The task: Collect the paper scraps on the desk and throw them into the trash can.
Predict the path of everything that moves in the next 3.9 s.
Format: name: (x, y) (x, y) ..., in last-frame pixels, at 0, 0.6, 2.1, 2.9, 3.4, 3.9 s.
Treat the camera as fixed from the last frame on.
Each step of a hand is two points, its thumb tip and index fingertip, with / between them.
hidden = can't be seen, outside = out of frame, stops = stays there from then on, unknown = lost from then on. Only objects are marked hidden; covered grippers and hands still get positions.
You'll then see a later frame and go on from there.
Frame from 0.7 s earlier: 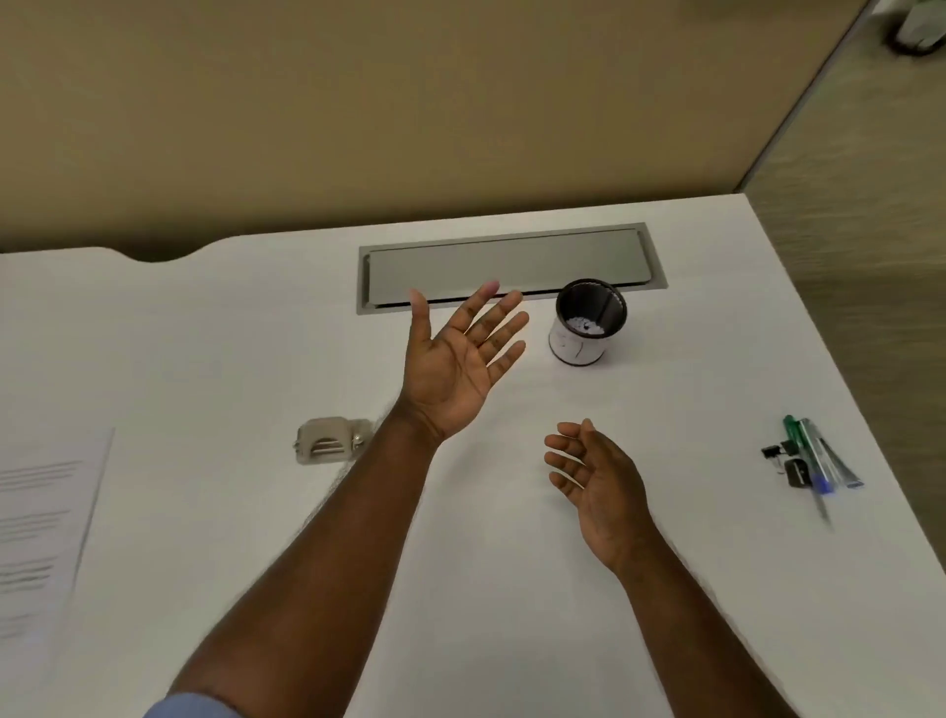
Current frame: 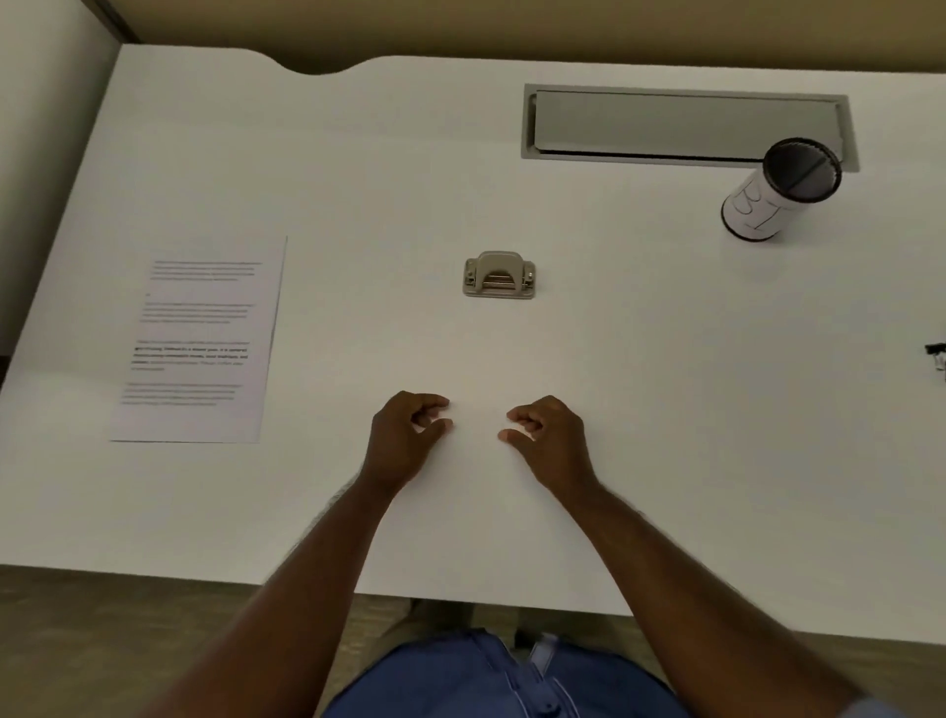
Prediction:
tiny white paper scraps: hidden (495, 425) (514, 430) (499, 429) (512, 435) (494, 430)
tiny white paper scraps: hidden (464, 410) hidden (447, 416) stops
left hand: (449, 425)/(446, 408) (457, 416)/(459, 405) (482, 404)/(484, 408) (438, 411)/(446, 420) (438, 405)/(445, 412) (433, 406)/(440, 414)
right hand: (501, 435)/(509, 420) (506, 428)/(502, 433) (508, 435)/(514, 423) (521, 439)/(505, 438) (521, 433)/(521, 436) (496, 429)/(501, 429)

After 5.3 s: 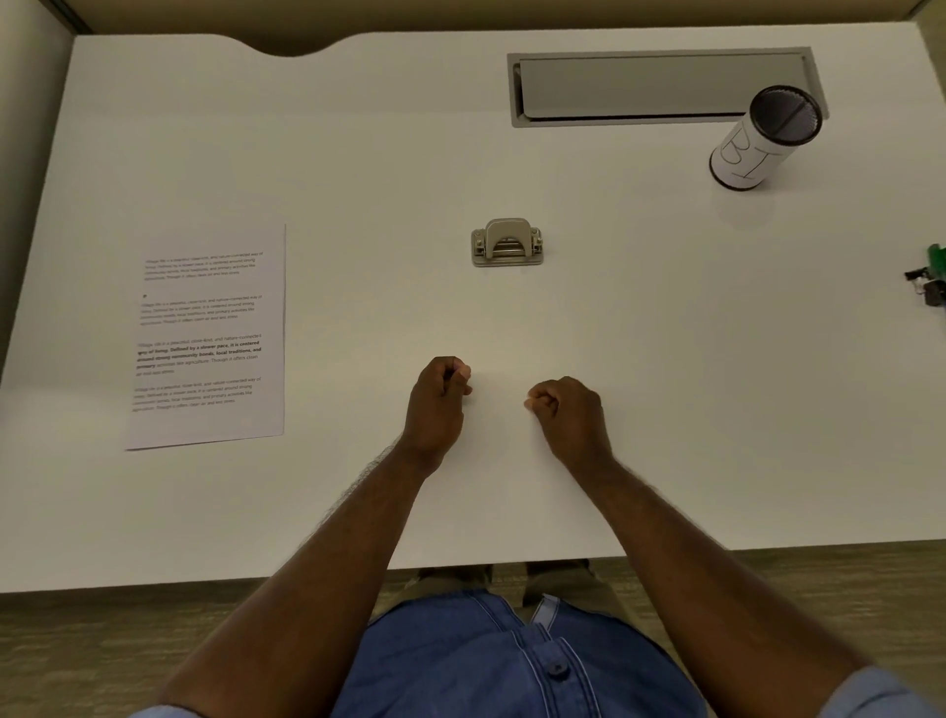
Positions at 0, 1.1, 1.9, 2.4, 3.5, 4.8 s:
tiny white paper scraps: (528, 401) (556, 390) (533, 403) hidden (830, 111) (836, 78)
left hand: (461, 370)/(468, 378) (460, 380)/(465, 390) (460, 376)/(466, 385) (466, 379)/(472, 388) (794, 102)/(796, 114) (784, 91)/(792, 92)
right hand: (533, 402)/(533, 402) (578, 404)/(560, 397) (545, 400)/(543, 413) (555, 422)/(543, 416) (836, 108)/(819, 121) (840, 80)/(847, 70)

